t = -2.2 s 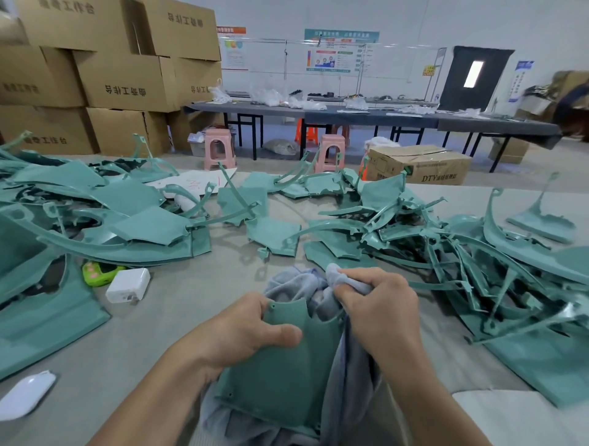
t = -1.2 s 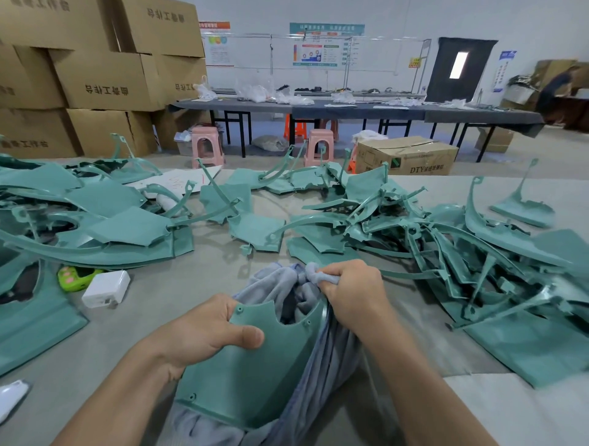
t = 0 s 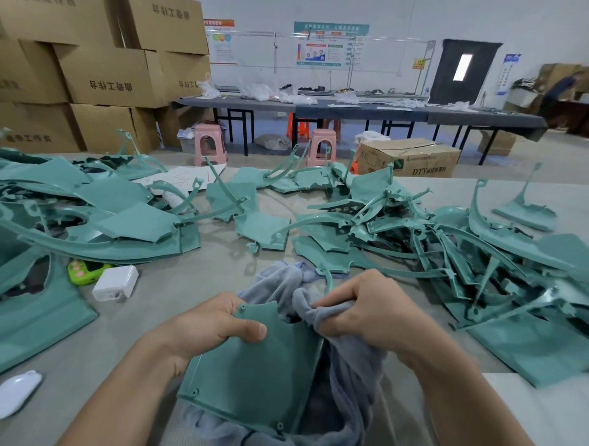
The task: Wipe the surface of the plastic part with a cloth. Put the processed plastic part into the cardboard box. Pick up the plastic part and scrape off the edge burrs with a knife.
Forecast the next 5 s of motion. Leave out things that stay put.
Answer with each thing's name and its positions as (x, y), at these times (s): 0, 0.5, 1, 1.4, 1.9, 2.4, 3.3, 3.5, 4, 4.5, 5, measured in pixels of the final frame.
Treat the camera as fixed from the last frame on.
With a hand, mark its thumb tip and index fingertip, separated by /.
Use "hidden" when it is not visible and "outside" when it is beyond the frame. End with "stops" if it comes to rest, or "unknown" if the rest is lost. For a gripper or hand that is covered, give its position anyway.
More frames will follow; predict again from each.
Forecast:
green plastic part with curved arm: (258, 370) (220, 271) (236, 230) (331, 301) hidden hidden hidden hidden hidden hidden hidden
grey-blue cloth: (345, 377) (265, 389) (265, 389) (265, 389) (265, 389) (265, 389) (265, 389) (265, 389) (265, 389) (289, 347) (309, 348)
green plastic part with curved arm: (329, 236) (329, 236) (329, 236) (329, 236) (329, 236) (329, 236) (329, 236) (329, 236) (329, 236) (329, 236) (330, 215)
left hand: (269, 339)/(271, 341) (212, 262)/(228, 251) (284, 287)/(284, 254) (321, 313)/(316, 267) (448, 379)/(461, 303) unknown
right hand: (316, 328)/(305, 309) (310, 302)/(317, 249) (278, 278)/(285, 260) (341, 311)/(332, 292) (554, 424)/(512, 368) unknown

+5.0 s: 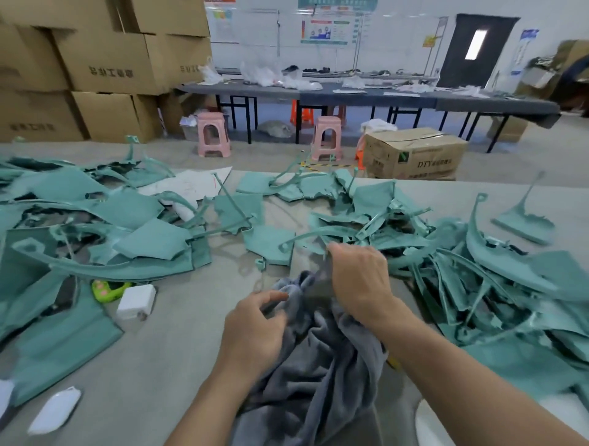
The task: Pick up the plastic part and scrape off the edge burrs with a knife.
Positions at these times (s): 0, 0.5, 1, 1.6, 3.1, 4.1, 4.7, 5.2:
green plastic part with curved arm: (333, 239) (361, 216) (288, 264) (268, 305) (290, 306) (284, 300) (280, 304) (286, 232)
yellow-handled knife: (393, 361) (393, 361) (397, 349) (402, 334) (343, 299) (318, 304) (329, 306) (340, 230)
left hand: (282, 308)/(288, 292) (319, 247)/(345, 247) (258, 258)/(261, 243) (251, 318)/(245, 301) (274, 350)/(263, 345) (266, 306)/(258, 329) (259, 307)/(262, 321) (263, 239)/(282, 231)
right hand: (339, 259)/(335, 264) (395, 228)/(394, 227) (391, 339)/(380, 326) (401, 339)/(400, 343) (344, 307)/(344, 316) (319, 307)/(318, 323) (332, 313)/(324, 323) (337, 233)/(334, 241)

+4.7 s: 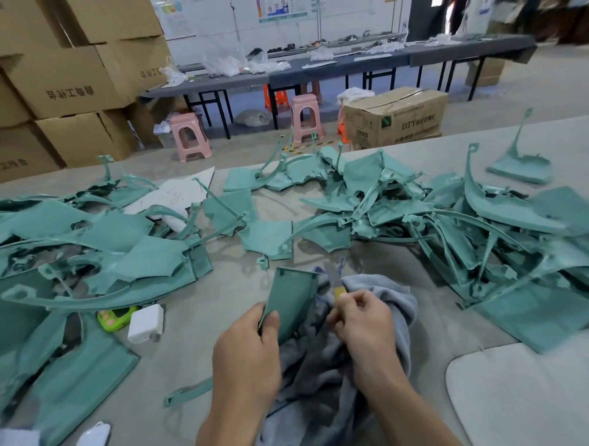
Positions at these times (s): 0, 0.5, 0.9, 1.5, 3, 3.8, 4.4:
green plastic part with curved arm: (290, 302) (279, 229) (275, 194) (288, 297) (278, 297) (275, 305) (261, 299)
yellow-handled knife: (340, 292) (336, 216) (310, 126) (320, 239) (297, 323) (314, 303) (348, 277)
left hand: (269, 309)/(275, 323) (257, 241)/(275, 230) (288, 247)/(284, 226) (293, 313)/(289, 293) (267, 311)/(276, 298) (270, 312)/(275, 294) (246, 327)/(261, 289)
right hand: (344, 298)/(337, 310) (333, 220)/(332, 228) (311, 136)/(320, 147) (317, 242)/(318, 251) (302, 327)/(302, 333) (320, 302)/(320, 310) (342, 282)/(328, 282)

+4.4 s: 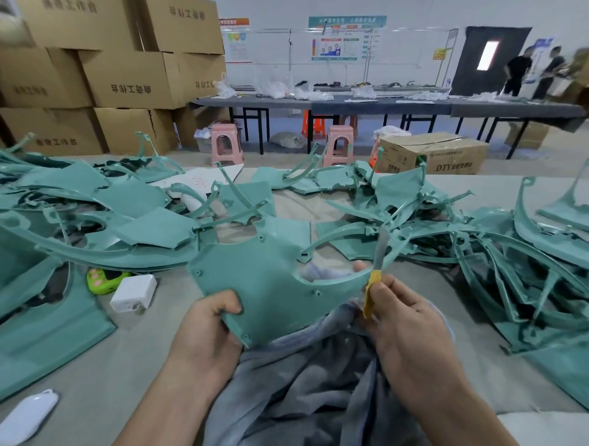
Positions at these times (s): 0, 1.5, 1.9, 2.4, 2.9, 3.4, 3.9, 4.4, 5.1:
green plastic part with curved arm: (267, 285) (283, 304) (285, 309) (288, 308) (288, 309) (294, 308) (297, 309) (294, 272) (280, 298)
yellow-handled knife: (375, 279) (337, 315) (339, 319) (349, 312) (345, 313) (361, 301) (397, 282) (421, 267) (364, 297)
left hand: (243, 314)/(269, 275) (252, 324)/(274, 307) (267, 318)/(278, 311) (253, 328)/(277, 310) (255, 329)/(278, 313) (258, 326)/(280, 314) (257, 328)/(281, 313) (272, 297)/(269, 288) (257, 284)/(271, 292)
right hand: (366, 283)/(349, 281) (339, 316)/(338, 328) (344, 319)/(342, 329) (353, 314)/(348, 322) (349, 310)/(350, 330) (368, 297)/(365, 313) (402, 283)/(397, 298) (426, 270)/(419, 284) (362, 300)/(358, 315)

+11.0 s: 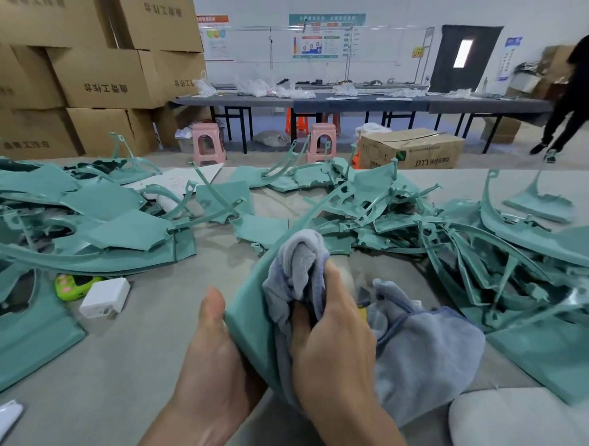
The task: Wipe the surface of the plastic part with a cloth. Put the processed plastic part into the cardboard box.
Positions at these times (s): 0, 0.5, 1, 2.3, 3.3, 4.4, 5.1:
grey-blue cloth: hidden hidden (390, 338) (331, 278) (331, 278) hidden hidden
green plastic part with curved arm: hidden hidden (247, 310) (347, 395) hidden hidden hidden

